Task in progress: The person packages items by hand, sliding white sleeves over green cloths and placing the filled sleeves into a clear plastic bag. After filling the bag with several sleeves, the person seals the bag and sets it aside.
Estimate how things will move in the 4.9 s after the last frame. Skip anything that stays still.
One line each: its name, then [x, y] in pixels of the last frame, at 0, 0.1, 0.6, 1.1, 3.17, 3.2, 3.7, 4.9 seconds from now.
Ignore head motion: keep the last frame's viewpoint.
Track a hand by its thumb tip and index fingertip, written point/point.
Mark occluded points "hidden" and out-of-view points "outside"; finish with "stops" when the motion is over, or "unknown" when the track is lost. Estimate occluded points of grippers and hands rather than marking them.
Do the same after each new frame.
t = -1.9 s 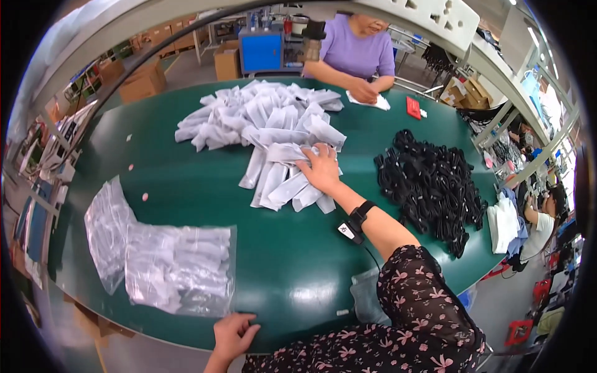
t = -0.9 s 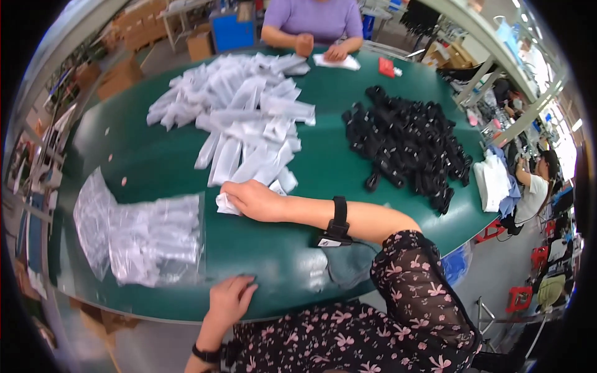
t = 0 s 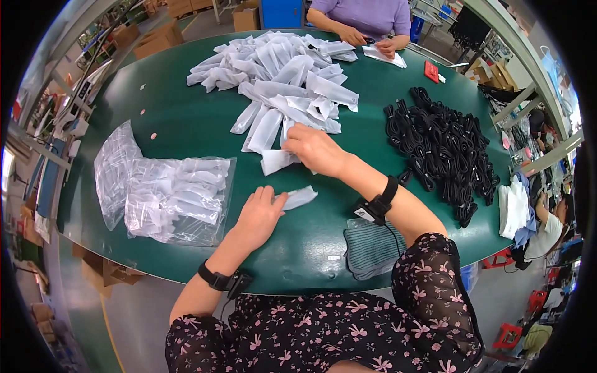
white sleeve: [291, 200] [290, 208] [289, 238] [294, 237] hidden hidden hidden hidden
white sleeve: [280, 160] [275, 167] [265, 191] [265, 191] hidden hidden hidden hidden
white sleeve: hidden hidden [301, 186] [285, 216] hidden hidden hidden hidden
left hand: [279, 214]/[283, 192] [278, 221]/[283, 200] [281, 251]/[278, 239] [289, 242]/[283, 233] [287, 249]/[293, 220] [287, 249]/[292, 220] [289, 248]/[290, 209] [285, 254]/[288, 213]
right hand: [295, 151]/[289, 149] [287, 156]/[282, 155] [299, 183]/[306, 167] [301, 223]/[304, 207] [304, 203]/[297, 196] [303, 203]/[295, 196] [288, 156]/[282, 152] [305, 243]/[291, 204]

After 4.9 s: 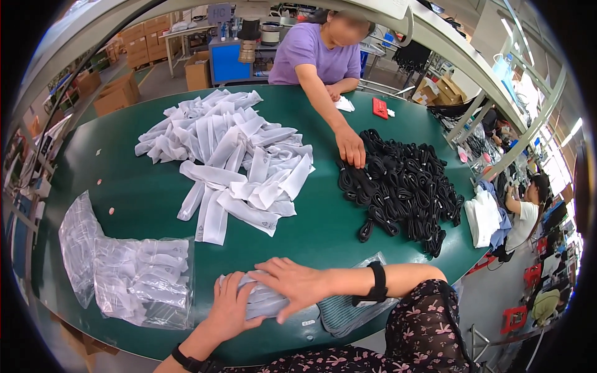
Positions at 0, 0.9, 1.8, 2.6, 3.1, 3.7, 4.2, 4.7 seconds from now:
stack of white sleeves: [259, 296] [265, 282] [190, 310] [167, 286] hidden hidden hidden hidden
white sleeve: hidden hidden hidden hidden hidden hidden [229, 245] [240, 253]
white sleeve: hidden hidden hidden hidden hidden hidden [256, 217] [267, 230]
left hand: [260, 321]/[255, 283] [268, 302]/[253, 266] [173, 311]/[166, 310] [184, 321]/[183, 324] [191, 324]/[187, 324] [201, 323]/[198, 323] [223, 324]/[220, 322] [248, 316]/[244, 308]
right hand: [277, 309]/[256, 275] [283, 297]/[257, 264] [215, 317]/[198, 294] [183, 313]/[179, 282] [195, 310]/[186, 276] [204, 210]/[190, 193] [257, 256]/[241, 252] [321, 291]/[317, 272]

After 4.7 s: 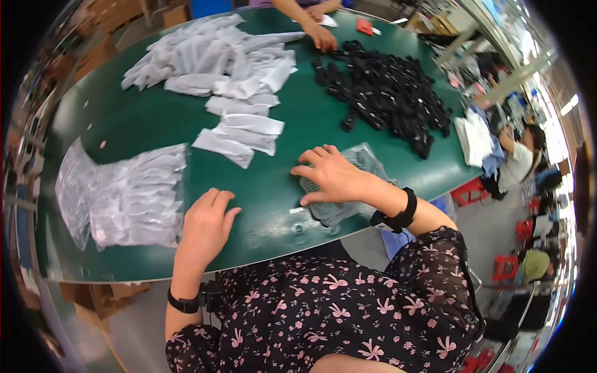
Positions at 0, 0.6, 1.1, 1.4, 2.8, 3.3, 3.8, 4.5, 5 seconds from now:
green striped cloth in clear wrapper: [343, 189] [377, 179] [402, 168] stops
white sleeve: [224, 147] [224, 147] [233, 156] [237, 167] [244, 197] [250, 206] [255, 207] [263, 215] hidden
white sleeve: [246, 139] [246, 139] [244, 140] [240, 133] [261, 152] [235, 185] [256, 193] [263, 201] hidden
white sleeve: [254, 124] [254, 124] [254, 124] [254, 124] [254, 124] [254, 124] [254, 124] [254, 164] [252, 189]
left hand: [234, 211]/[229, 199] [230, 183]/[227, 169] [205, 157]/[206, 147] [205, 163]/[204, 162] [237, 213]/[237, 194] [241, 218]/[237, 207] [240, 212]/[241, 200] [254, 225]/[253, 204] [250, 218]/[254, 195]
right hand: [309, 184]/[303, 163] [401, 170]/[408, 163] [282, 151]/[281, 142] [262, 144]/[261, 134] [255, 138]/[247, 142] [234, 184]/[227, 166] [263, 187]/[255, 171] [249, 146]/[253, 136] [263, 176]/[261, 159]

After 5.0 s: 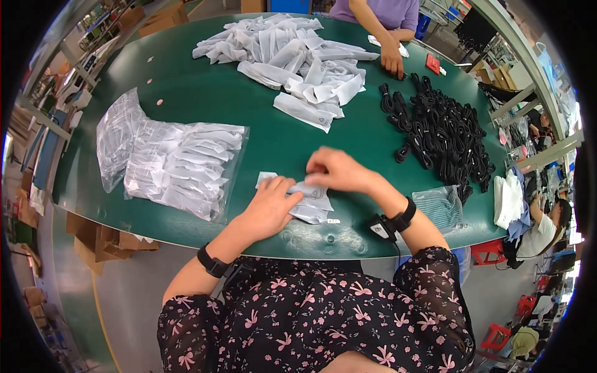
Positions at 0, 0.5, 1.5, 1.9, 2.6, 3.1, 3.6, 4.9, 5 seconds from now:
white sleeve: [303, 111] [289, 157] hidden hidden hidden hidden hidden hidden hidden
white sleeve: hidden [323, 106] [294, 166] hidden hidden hidden hidden hidden hidden
stack of white sleeves: [306, 205] [302, 201] [302, 198] [300, 196] [298, 194] [285, 196] [271, 171] [205, 157] hidden
left hand: [288, 214]/[300, 194] [290, 207]/[297, 181] [290, 212]/[299, 174] [291, 222]/[298, 179] [286, 175]/[287, 160] [235, 159]/[240, 140] [221, 172]/[216, 168] [229, 158]/[225, 157] [222, 157]/[218, 159]
right hand: [312, 179]/[314, 163] [309, 165]/[308, 156] [311, 165]/[312, 159] [313, 213]/[305, 173] [310, 214]/[297, 177] [309, 215]/[297, 178] [294, 194]/[287, 156] [225, 164]/[232, 134] [225, 169]/[233, 148]

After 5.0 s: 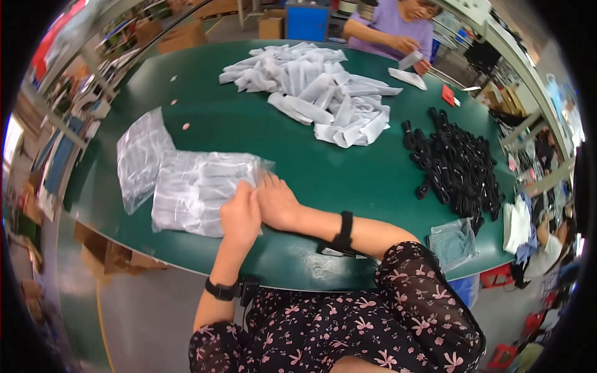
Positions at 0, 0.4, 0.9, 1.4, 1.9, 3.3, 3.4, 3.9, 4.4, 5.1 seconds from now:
white sleeve: hidden hidden hidden [366, 194] [388, 236] [339, 237] [342, 239] [334, 242] [328, 252] [336, 252]
white sleeve: hidden hidden hidden hidden hidden [351, 202] [352, 197] [336, 213] [325, 217] [338, 238]
white sleeve: hidden hidden [327, 145] [345, 166] [341, 174] [348, 168] [348, 168] [348, 168] [348, 168] [336, 170]
white sleeve: hidden [379, 127] [381, 134] [394, 147] stops
left hand: [257, 193]/[253, 194] [257, 206]/[254, 203] [310, 237]/[309, 230] [312, 249]/[310, 241] [306, 252]/[305, 243] [307, 247]/[317, 230] [314, 248]/[323, 232] [316, 249]/[322, 232] [320, 256]/[328, 244] [326, 259]/[330, 239]
right hand: [256, 202]/[264, 181] [282, 200]/[278, 192] [331, 139]/[337, 124] [352, 206]/[339, 194] [347, 181]/[344, 174] [346, 201]/[348, 198] [345, 192]/[347, 190] [339, 218]/[346, 200] [340, 232]/[343, 216] [337, 174]/[330, 167]

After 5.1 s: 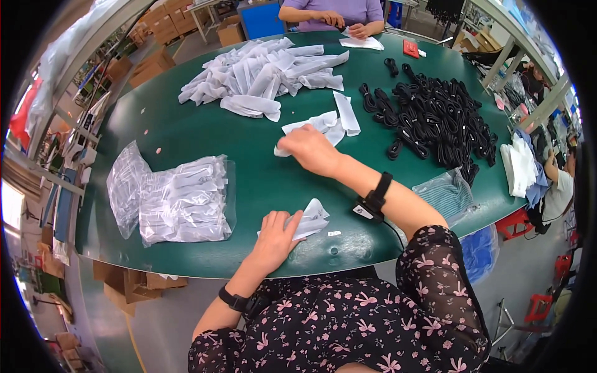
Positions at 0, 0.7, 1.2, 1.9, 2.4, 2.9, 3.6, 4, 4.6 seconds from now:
white sleeve: [284, 148] [291, 203] [296, 206] hidden hidden hidden hidden hidden hidden
white sleeve: [331, 136] [331, 136] [331, 136] [310, 152] [311, 179] [297, 202] hidden hidden hidden
white sleeve: [311, 124] [311, 124] [311, 124] [311, 124] [311, 124] [311, 124] [309, 124] [328, 101] [292, 183]
stack of white sleeves: hidden [302, 230] [307, 221] [310, 223] [310, 222] stops
left hand: [301, 239]/[298, 217] [297, 243]/[297, 220] [298, 234]/[298, 215] [305, 242]/[303, 210] [306, 241]/[304, 209] [305, 238]/[305, 206] stops
right hand: [289, 153]/[279, 147] [311, 222]/[309, 206] [309, 211]/[305, 200] [328, 135]/[329, 129] [304, 155]/[303, 143] [311, 204]/[311, 192] [334, 111]/[341, 110] [326, 90]/[327, 91] [317, 186]/[315, 174]

